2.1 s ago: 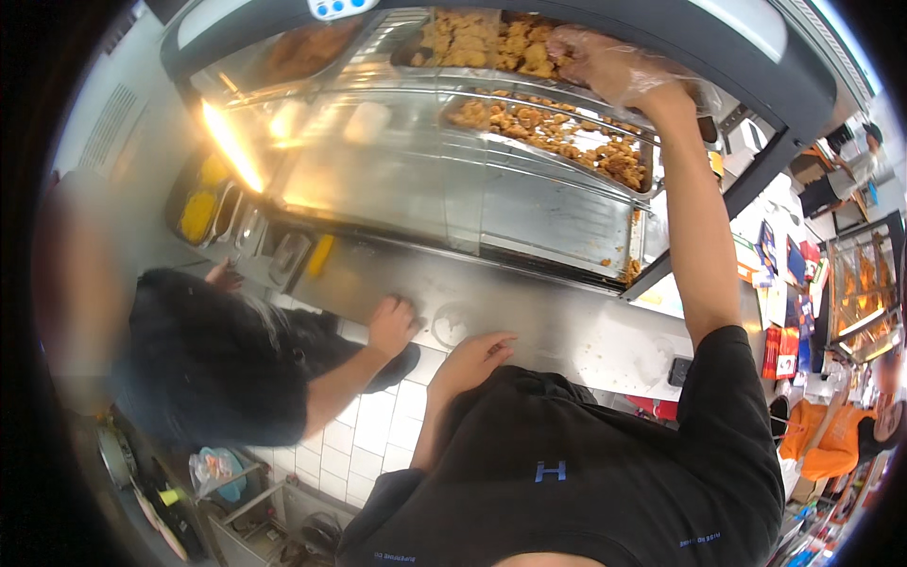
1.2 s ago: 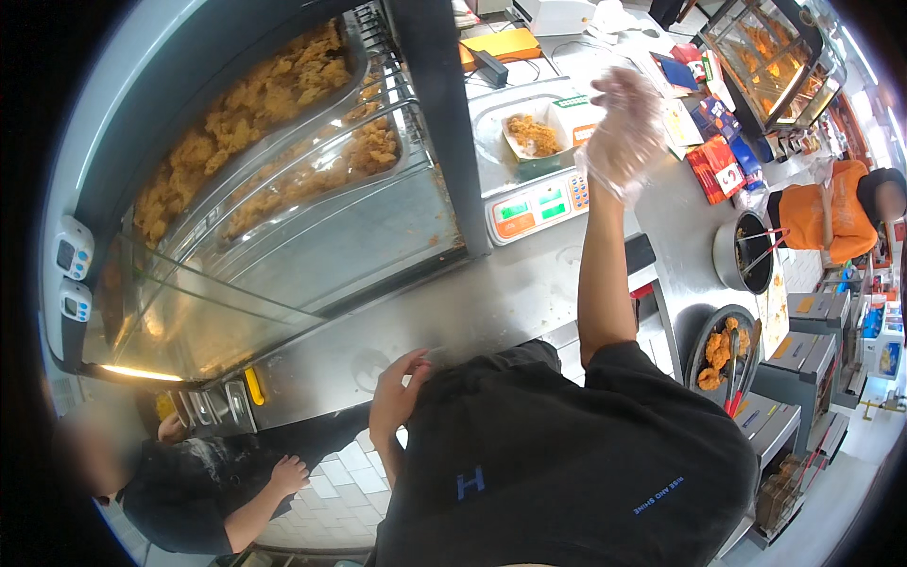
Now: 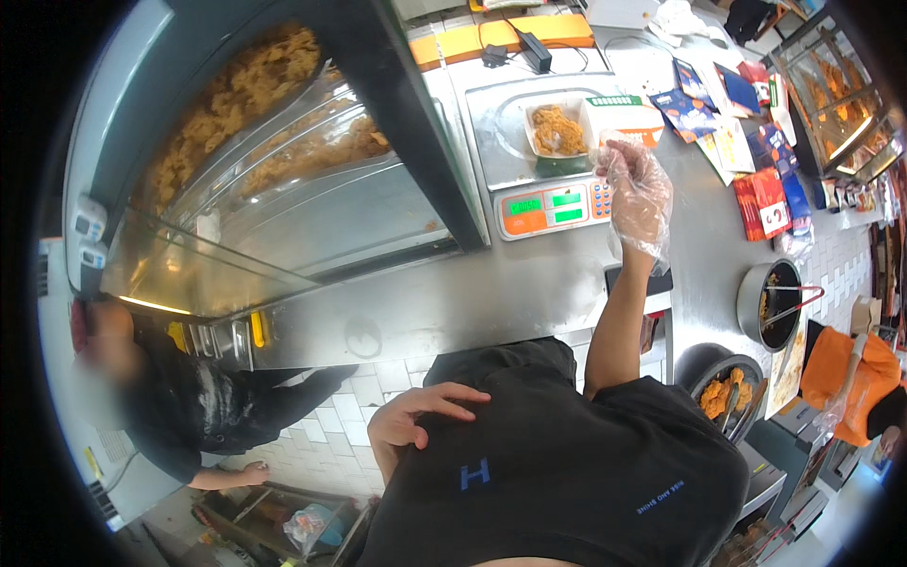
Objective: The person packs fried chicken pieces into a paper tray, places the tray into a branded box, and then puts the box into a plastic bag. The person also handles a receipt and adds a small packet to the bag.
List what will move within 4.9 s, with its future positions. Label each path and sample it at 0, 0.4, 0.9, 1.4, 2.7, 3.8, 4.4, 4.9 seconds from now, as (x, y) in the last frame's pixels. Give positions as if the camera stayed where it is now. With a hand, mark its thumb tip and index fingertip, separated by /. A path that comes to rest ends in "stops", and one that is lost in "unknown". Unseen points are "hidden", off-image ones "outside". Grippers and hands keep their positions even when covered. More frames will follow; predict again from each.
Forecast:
handful of fried chicken pieces: hidden hidden hidden hidden (591, 83) (576, 141) hidden hidden
left hand: (417, 447)/(468, 418) (402, 451)/(431, 429) (378, 444)/(396, 421) (365, 441)/(375, 418) (365, 446)/(382, 413) (395, 428)/(422, 382) (425, 420)/(438, 382) (409, 429)/(412, 405)
right hand: (614, 153)/(611, 144) (592, 125)/(595, 113) (347, 138)/(338, 104) (244, 80)/(267, 42) (623, 53)/outside (579, 137)/(589, 111) (612, 168)/(610, 151) (359, 333)/(347, 323)

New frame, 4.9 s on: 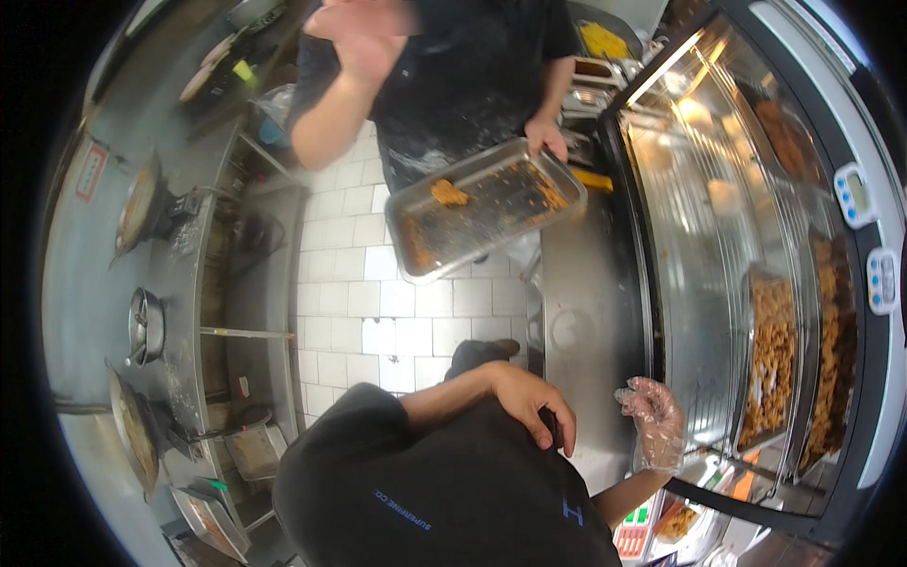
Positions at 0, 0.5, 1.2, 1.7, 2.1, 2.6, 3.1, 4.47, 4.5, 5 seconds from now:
small fried chicken piece: hidden hidden hidden hidden hidden hidden (814, 390) (678, 539) (679, 540) hidden
left hand: (544, 451)/(567, 454) (544, 444)/(564, 450) (546, 467)/(548, 477) (559, 450)/(567, 439) (576, 444)/(595, 445) (563, 422)/(584, 422) (557, 423)/(583, 423) (555, 431)/(575, 433) (556, 433)/(576, 435) (560, 441)/(579, 440)
right hand: (631, 401)/(637, 385) (638, 417)/(644, 403) (634, 527)/(631, 519) (602, 555)/(601, 552) (692, 513)/(711, 503) (799, 377)/(805, 379) (807, 398)/(813, 388) (683, 538)/(685, 537) (684, 537)/(687, 537) (664, 566)/(668, 566)

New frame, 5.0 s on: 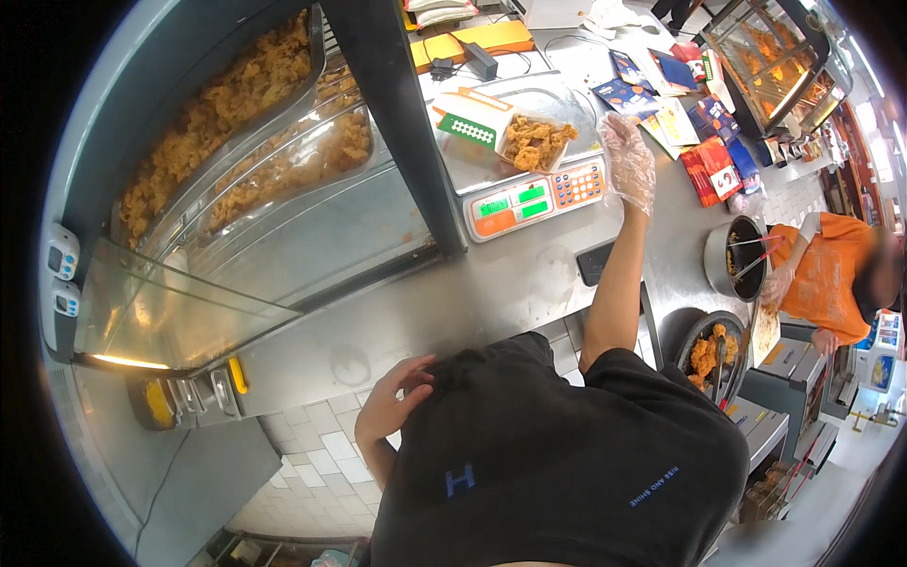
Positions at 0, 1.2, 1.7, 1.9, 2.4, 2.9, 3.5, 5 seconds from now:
green, white and orange paper box: (503, 133) (508, 247) (528, 422) (532, 448) (603, 493) (668, 528) (737, 491) (840, 306)
left hand: (431, 389)/(431, 357) (487, 290)/(471, 238) (486, 433)/(504, 378) (489, 455)/(518, 404) (548, 490)/(582, 455) (631, 523)/(653, 502) (705, 495)/(711, 476) (830, 307)/(824, 298)
right hand: (606, 131)/(610, 119) (530, 320)/(529, 323) (498, 460)/(508, 456) (495, 480)/(507, 477) (548, 519)/(567, 514) (617, 555)/(631, 556) (699, 541)/(703, 538) (818, 366)/(812, 364)

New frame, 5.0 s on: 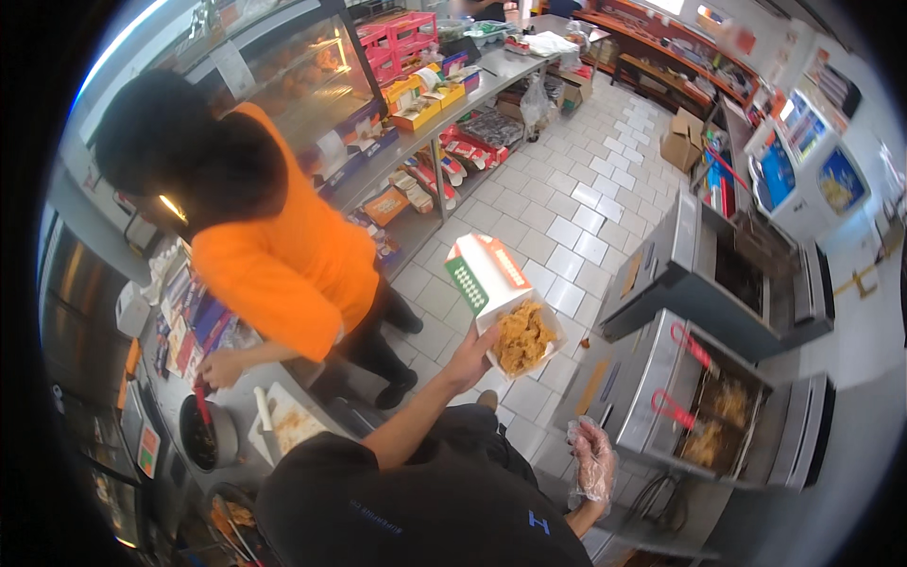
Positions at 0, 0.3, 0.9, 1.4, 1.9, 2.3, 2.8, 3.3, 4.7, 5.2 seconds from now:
green, white and orange paper box: (503, 306) (536, 188) (445, 108) (426, 87) (414, 97) stops
left hand: (494, 325)/(496, 307) (517, 213)/(521, 207) (433, 130)/(434, 128) (399, 106)/(405, 107) (424, 126)/(424, 131) (406, 127)/(414, 131) (396, 129)/(401, 127) (406, 149)/(408, 121) (379, 139)/(388, 143) (397, 131)/(405, 134)
right hand: (579, 439)/(582, 426) (591, 352)/(591, 352) (490, 126)/(490, 140) (457, 109)/(457, 110) (449, 113)/(449, 118) (452, 98)/(452, 101) (397, 115)/(396, 122) (391, 110)/(393, 118) (407, 27)/(404, 32) (360, 38)/(350, 38)

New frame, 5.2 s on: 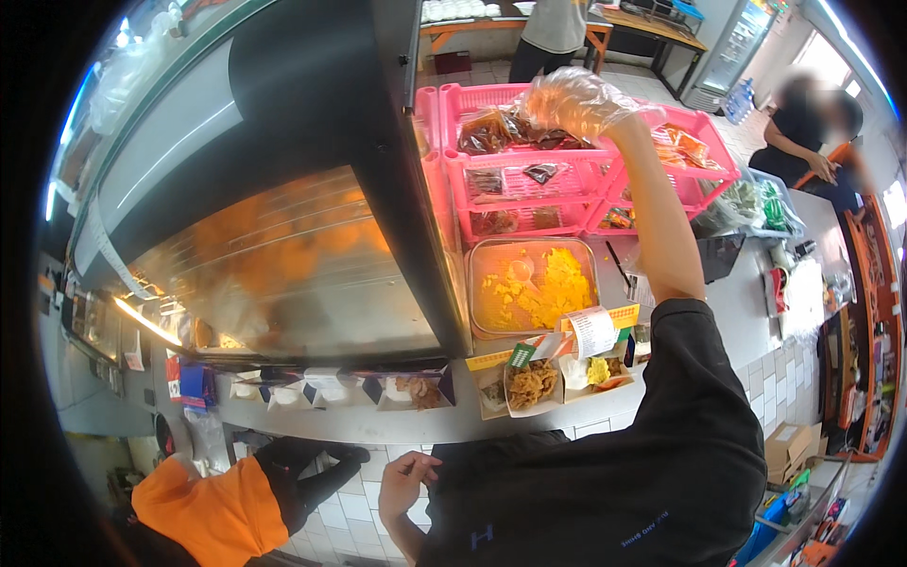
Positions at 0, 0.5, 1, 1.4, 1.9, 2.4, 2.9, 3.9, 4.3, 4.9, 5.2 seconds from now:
dark sauce packet: hidden hidden hidden (535, 308) (430, 446) (408, 379) stops
dark sauce packet: hidden hidden hidden (510, 325) (409, 459) (342, 405) (330, 395) stops
dark sauce packet: hidden hidden hidden (501, 331) (407, 460) (338, 405) (278, 393) stops
dark sauce packet: hidden hidden hidden hidden hidden hidden hidden hidden (429, 419) (241, 373) (240, 384)
left hand: (424, 456)/(435, 462) (431, 460)/(440, 460) (424, 463)/(433, 456) (427, 415)/(438, 382) (407, 443)/(414, 427) (344, 401)/(337, 398) (266, 392)/(266, 393) (373, 447)/(382, 441) (404, 440)/(400, 412) (244, 378)/(241, 375) (262, 403)/(269, 399)
right hand: (548, 126)/(529, 107) (501, 175)/(510, 168) (525, 171)/(523, 162) (525, 344)/(510, 309) (434, 450)/(425, 438) (408, 442)/(400, 425) (476, 404)/(477, 390) (557, 167)/(556, 161) (467, 392)/(457, 373) (446, 438)/(443, 415) (453, 449)/(450, 428)

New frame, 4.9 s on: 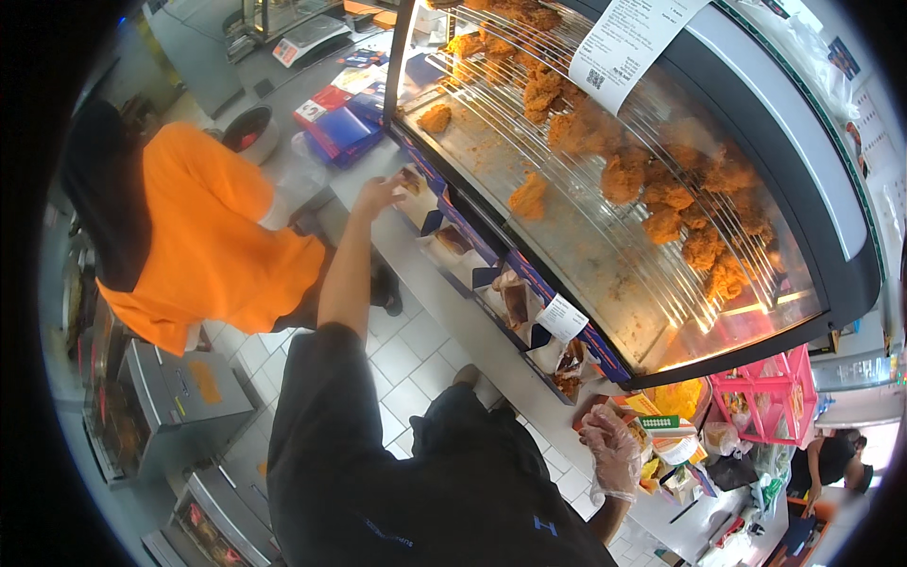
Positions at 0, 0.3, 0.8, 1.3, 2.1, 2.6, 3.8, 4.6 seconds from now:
left hand: (402, 185)/(396, 178) (400, 223)/(406, 227) (539, 407)/(558, 386) (585, 401)/(587, 399) (584, 397)/(585, 354) (495, 324)/(498, 315) (595, 474)/(600, 467) (534, 409)/(536, 396)
right hand: (589, 431)/(597, 412) (577, 441)/(584, 424) (572, 448)/(552, 413) (627, 476)/(599, 432) (641, 422)/(582, 403) (514, 425)/(503, 386) (701, 471)/(688, 476) (629, 483)/(625, 485)

